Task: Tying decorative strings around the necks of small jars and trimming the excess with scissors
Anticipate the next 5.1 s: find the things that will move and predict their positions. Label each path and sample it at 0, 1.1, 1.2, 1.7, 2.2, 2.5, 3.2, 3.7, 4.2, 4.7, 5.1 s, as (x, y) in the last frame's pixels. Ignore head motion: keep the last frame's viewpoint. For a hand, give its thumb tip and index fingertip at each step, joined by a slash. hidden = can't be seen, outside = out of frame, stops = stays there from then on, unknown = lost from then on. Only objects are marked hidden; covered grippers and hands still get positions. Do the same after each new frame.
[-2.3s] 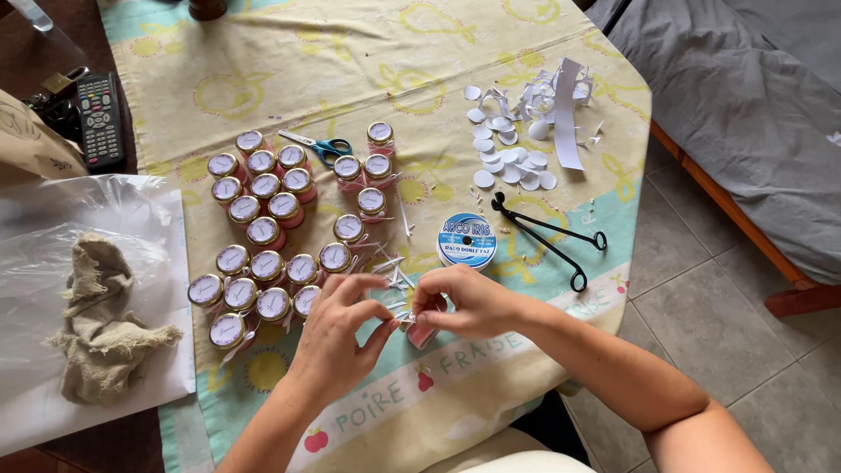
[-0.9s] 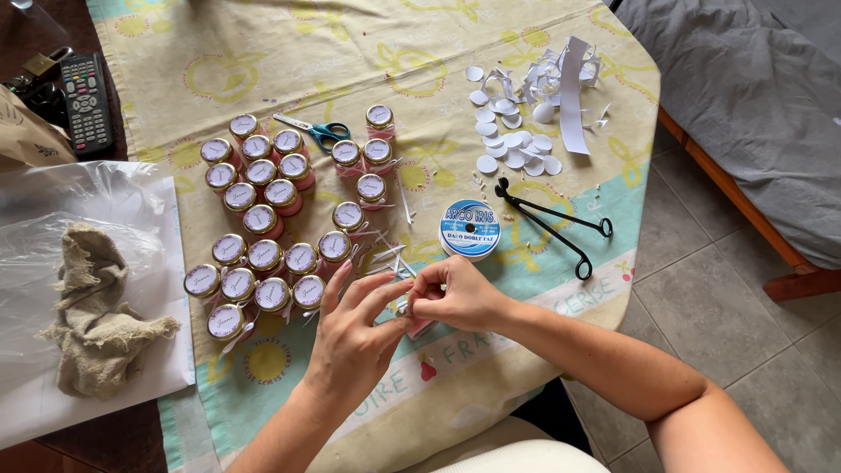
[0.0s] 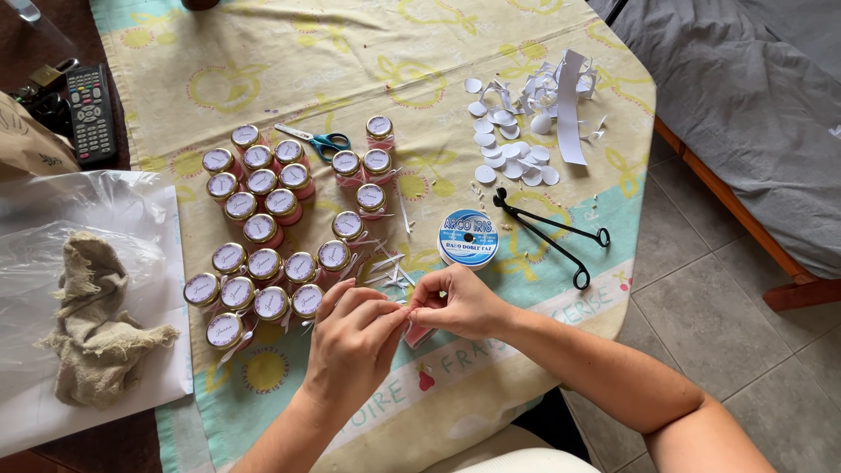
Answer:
small pink jar with gold lid: (415, 330) (417, 329) (419, 328) (415, 329) (416, 327) (415, 329) (416, 332) (414, 334) (406, 324) (405, 329) (402, 308)
left hand: (407, 315)/(408, 314) (426, 320)/(403, 324) (421, 318)/(404, 323) (412, 316)/(404, 323) (407, 323)/(397, 334) (401, 326)/(391, 341) (402, 328)/(396, 295) (416, 342)/(410, 308) (415, 334)/(404, 300) (407, 322)/(401, 303) (405, 312)/(392, 290)
right hand: (409, 314)/(414, 321) (416, 300)/(412, 311) (413, 307)/(412, 310) (413, 317)/(413, 316) (425, 311)/(430, 314) (431, 309)/(437, 313) (428, 336)/(403, 319) (431, 364)/(401, 310) (407, 323)/(410, 318) (406, 312)/(407, 311) (410, 332)/(398, 291)

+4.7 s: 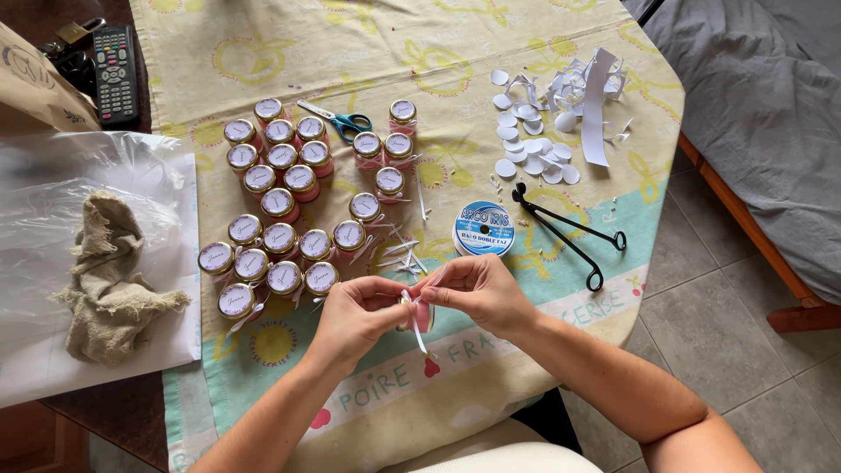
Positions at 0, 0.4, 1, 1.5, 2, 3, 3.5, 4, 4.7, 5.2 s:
small pink jar with gold lid: (417, 313) (416, 292) (411, 289) (412, 290) (419, 306) (423, 314) (429, 317) (431, 316) (445, 308) (432, 312)
piece of white ribbon: (413, 313) (416, 291) (410, 283) (415, 296) (423, 312) (419, 306) (419, 310) (424, 308) (442, 303) (436, 313)
left hand: (419, 306)/(414, 287) (418, 296)/(406, 274) (420, 301)/(408, 273) (423, 302)/(408, 272) (427, 320)/(407, 280) (405, 304)/(409, 314) (430, 310)/(414, 324) (416, 311)/(412, 312) (449, 323)/(458, 307) (429, 332)/(429, 279)
right hand: (420, 295)/(421, 295) (422, 316)/(413, 274) (420, 305)/(410, 275) (411, 286)/(414, 287) (421, 332)/(425, 299) (427, 291)/(432, 300) (425, 298)/(430, 300) (436, 289)/(438, 293) (459, 312)/(441, 289) (444, 323)/(414, 292)

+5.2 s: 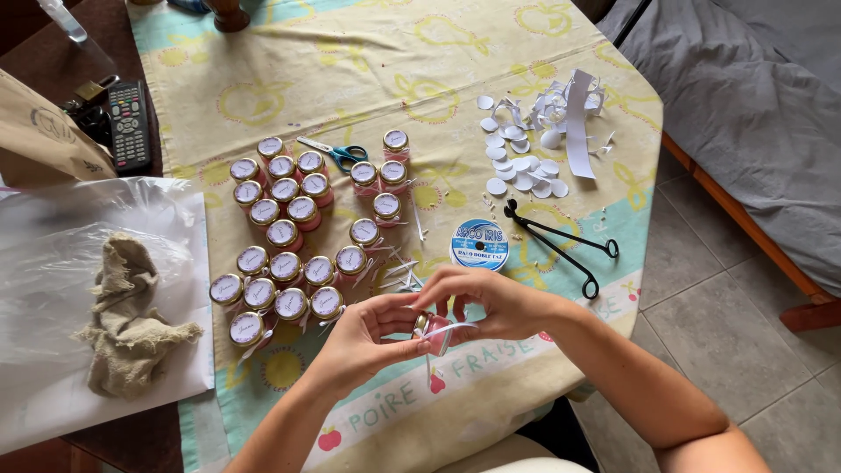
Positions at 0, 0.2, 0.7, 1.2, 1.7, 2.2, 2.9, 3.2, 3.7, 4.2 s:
small pink jar with gold lid: (432, 331) (427, 325) (424, 319) (423, 323) (421, 312) (415, 310) (412, 303) (409, 309) (407, 313) (406, 316)
black wick trimmer scissors: (564, 246) (564, 246) (564, 246) (564, 246) (564, 246) (565, 245) (547, 307) (522, 328) (505, 340) (500, 343)
piece of white ribbon: (436, 331) (432, 324) (441, 311) (441, 315) (430, 299) (420, 292) (419, 287) (425, 299) stops
left hand: (430, 350)/(428, 299) (433, 341)/(431, 308) (437, 335)/(422, 311) (435, 341)/(422, 308) (425, 323)/(416, 302) (420, 317)/(421, 292) (416, 319)/(416, 285) (420, 327)/(412, 282) (421, 328)/(416, 289) (422, 331)/(422, 296)
right hand: (443, 340)/(413, 313) (435, 340)/(427, 301) (430, 320)/(436, 316) (423, 325)/(427, 319) (445, 357)/(453, 358) (595, 285)/(598, 240) (592, 349)/(566, 322) (567, 374)/(550, 338) (546, 389)/(537, 355) (542, 387)/(543, 366)

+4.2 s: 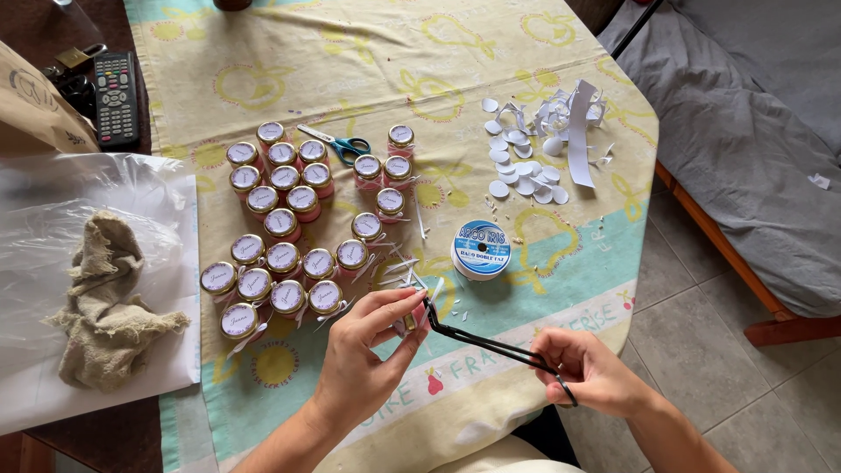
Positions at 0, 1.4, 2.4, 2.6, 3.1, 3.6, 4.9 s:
small pink jar with gold lid: (409, 315) (396, 298) (417, 315) (383, 256) (352, 193) stops
small pink jar with gold lid: (318, 179) (318, 179) (318, 179) (318, 179) (318, 179) (318, 174) (441, 335)
black wick trimmer scissors: (497, 347) (490, 354) (557, 290) (569, 266) (566, 264) (567, 264) (571, 253)
piece of white ribbon: (427, 294) (402, 281) (417, 310) hidden hidden hidden hidden
left hand: (425, 331)/(427, 296) (403, 310)/(394, 275) (428, 334)/(413, 303) (393, 270)/(386, 250) (346, 209)/(360, 189) (330, 187)/(327, 173) (436, 240)/(443, 238)
right hand: (539, 393)/(539, 371) (538, 399)/(531, 366) (576, 337)/(583, 312) (583, 306)/(600, 293) (591, 308)/(599, 279) (587, 314)/(595, 285) (554, 296)/(558, 283)

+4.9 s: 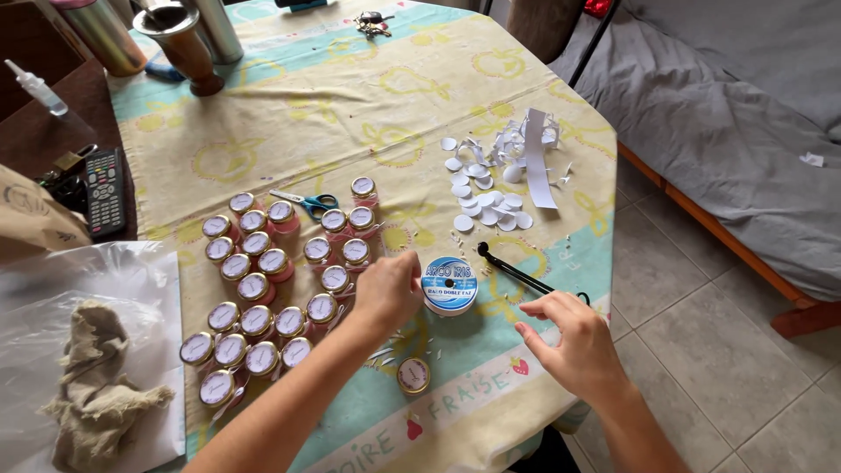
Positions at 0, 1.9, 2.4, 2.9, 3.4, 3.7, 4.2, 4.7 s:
black wick trimmer scissors: (528, 279) (528, 279) (529, 282) (528, 287) (546, 297) (552, 380) (528, 368) (552, 293)
piece of white ribbon: hidden (411, 420) (412, 408) (431, 377) (438, 382) (437, 396) (435, 398) (440, 391)
left hand: (407, 282)/(414, 279) outside (475, 347)/(468, 333) (457, 323)/(471, 317) (453, 336)/(465, 316) (462, 338)/(476, 309) (462, 337)/(477, 305) (462, 334)/(468, 287)
right hand: (520, 325)/(522, 311) (541, 349)/(535, 323) (569, 329)/(565, 286) (576, 318)/(567, 301) (585, 342)/(582, 324) (603, 409)/(576, 412) (571, 400)/(559, 404) (578, 335)/(580, 325)

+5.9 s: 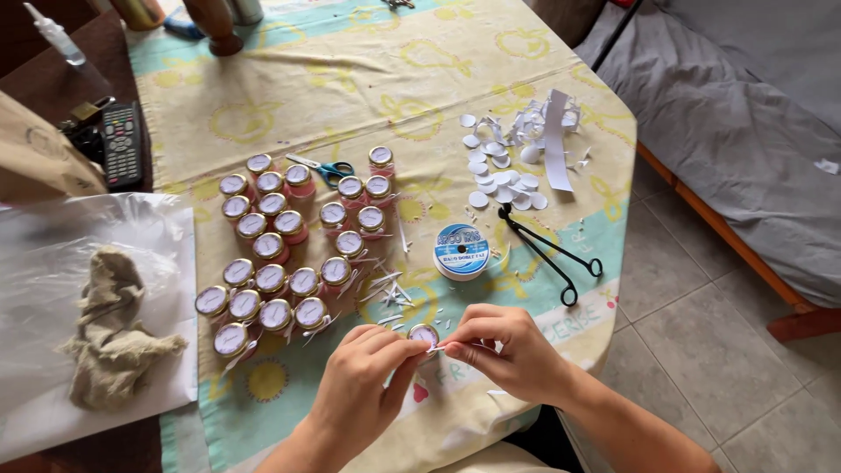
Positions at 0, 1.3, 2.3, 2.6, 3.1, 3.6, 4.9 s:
piece of white ribbon: (435, 349) (436, 393) (435, 395) (435, 391) (434, 390) (426, 384) (419, 357)
left hand: (421, 354)/(424, 353) (444, 394)/(452, 404) (441, 391)/(449, 402) (442, 391)/(454, 398) (440, 393)/(449, 397) (415, 387)/(441, 376) (380, 372)/(390, 375)
right hand: (445, 350)/(442, 348) (432, 363)/(441, 364) (439, 421)/(444, 398) (443, 409)/(444, 384) (449, 402)/(443, 393) (448, 380)/(443, 381) (444, 347)/(455, 347)

